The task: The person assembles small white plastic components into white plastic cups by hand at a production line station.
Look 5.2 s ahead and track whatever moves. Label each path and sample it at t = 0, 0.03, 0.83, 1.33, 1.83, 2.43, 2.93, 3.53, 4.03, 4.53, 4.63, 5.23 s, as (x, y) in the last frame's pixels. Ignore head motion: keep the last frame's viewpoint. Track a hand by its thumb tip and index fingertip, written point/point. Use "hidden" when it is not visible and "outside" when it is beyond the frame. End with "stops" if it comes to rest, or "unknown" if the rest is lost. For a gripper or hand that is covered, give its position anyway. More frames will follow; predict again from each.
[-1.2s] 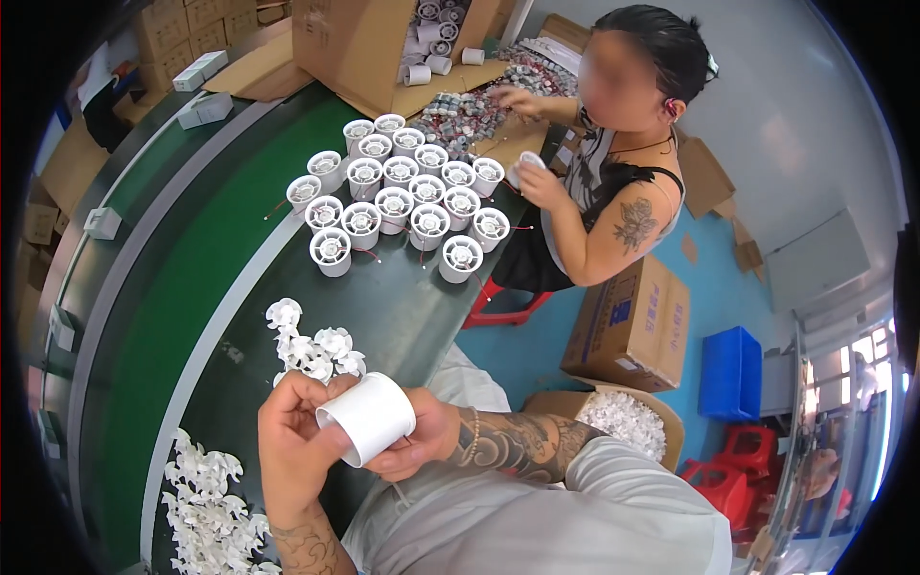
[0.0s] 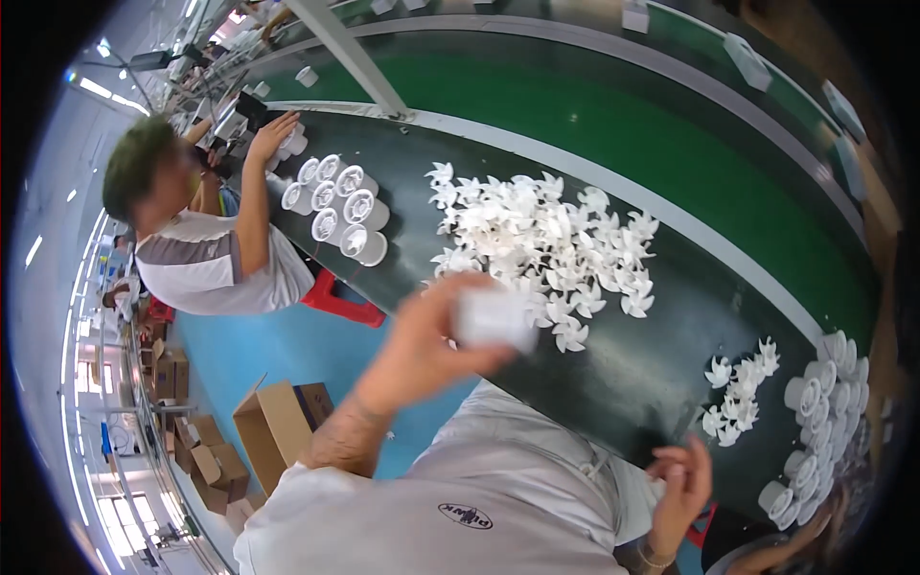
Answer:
white plastic cup housing: (493, 319) (441, 292) (370, 236) stops
white plastic cup housing: (778, 502) (778, 502) (778, 502) (761, 488) (758, 486) (664, 522) (652, 528) (631, 543) (627, 539) (622, 529) (621, 530) (612, 521)
small white plastic fan blade: hidden hidden (613, 287) (611, 286) (601, 353) (618, 533) (616, 550) hidden hidden hidden hidden hidden
left hand: (513, 369)/(510, 306) (462, 332)/(450, 276) (410, 268)/(412, 248) (620, 318)/(632, 294) (609, 360)/(631, 343) (629, 523)/(649, 514) (615, 542)/(630, 522) (593, 554)/(596, 512) (599, 549)/(624, 515) (588, 538)/(622, 509) (586, 533)/(621, 508) (555, 503)/(582, 483)
right hand: (677, 470)/(691, 435) (693, 468)/(704, 440) (764, 512)/(777, 503) (762, 497)/(766, 482) (757, 492)/(761, 470) (648, 523)/(646, 497) (629, 554)/(618, 532) (618, 559)/(609, 549) (614, 566)/(602, 539) (598, 561)/(600, 521) (595, 555)/(595, 518) (593, 520)/(588, 487)

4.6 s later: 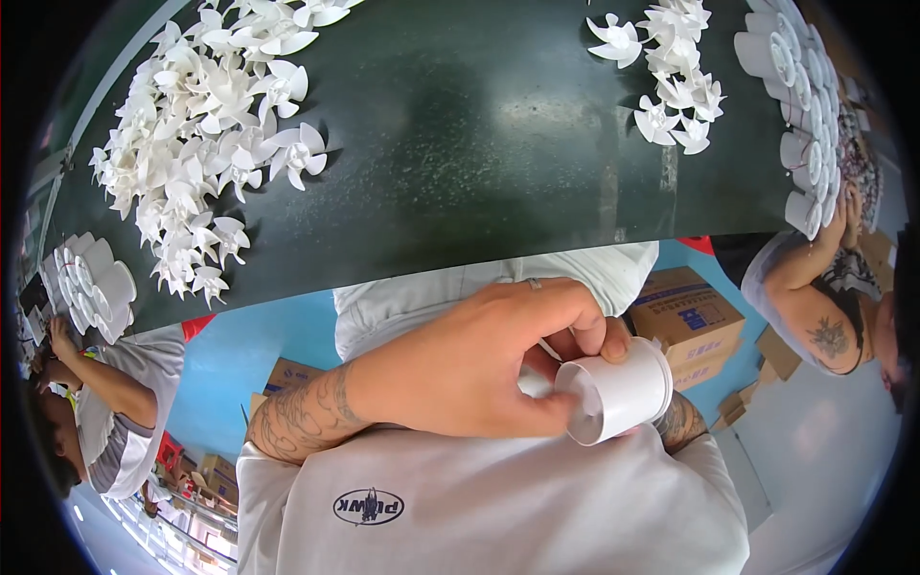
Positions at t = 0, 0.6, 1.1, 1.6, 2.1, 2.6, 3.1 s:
white plastic cup housing: (614, 391) (586, 386) (582, 374) (168, 366) (114, 296) (61, 326) hidden
white plastic cup housing: (802, 211) (802, 211) (802, 211) (802, 211) (802, 211) (769, 218) (743, 223)
left hand: (566, 413)/(595, 350) (500, 377)/(515, 332) (488, 369)/(504, 302) (257, 335)/(211, 285) (130, 306)/(112, 311) (330, 45)/outside (423, 25)/outside
right hand: (605, 392)/(573, 346) (568, 373)/(525, 334) (563, 356)/(510, 318) (553, 301)/(516, 201) (773, 227)/(804, 212) (784, 221)/(790, 204) (756, 229)/(740, 197)

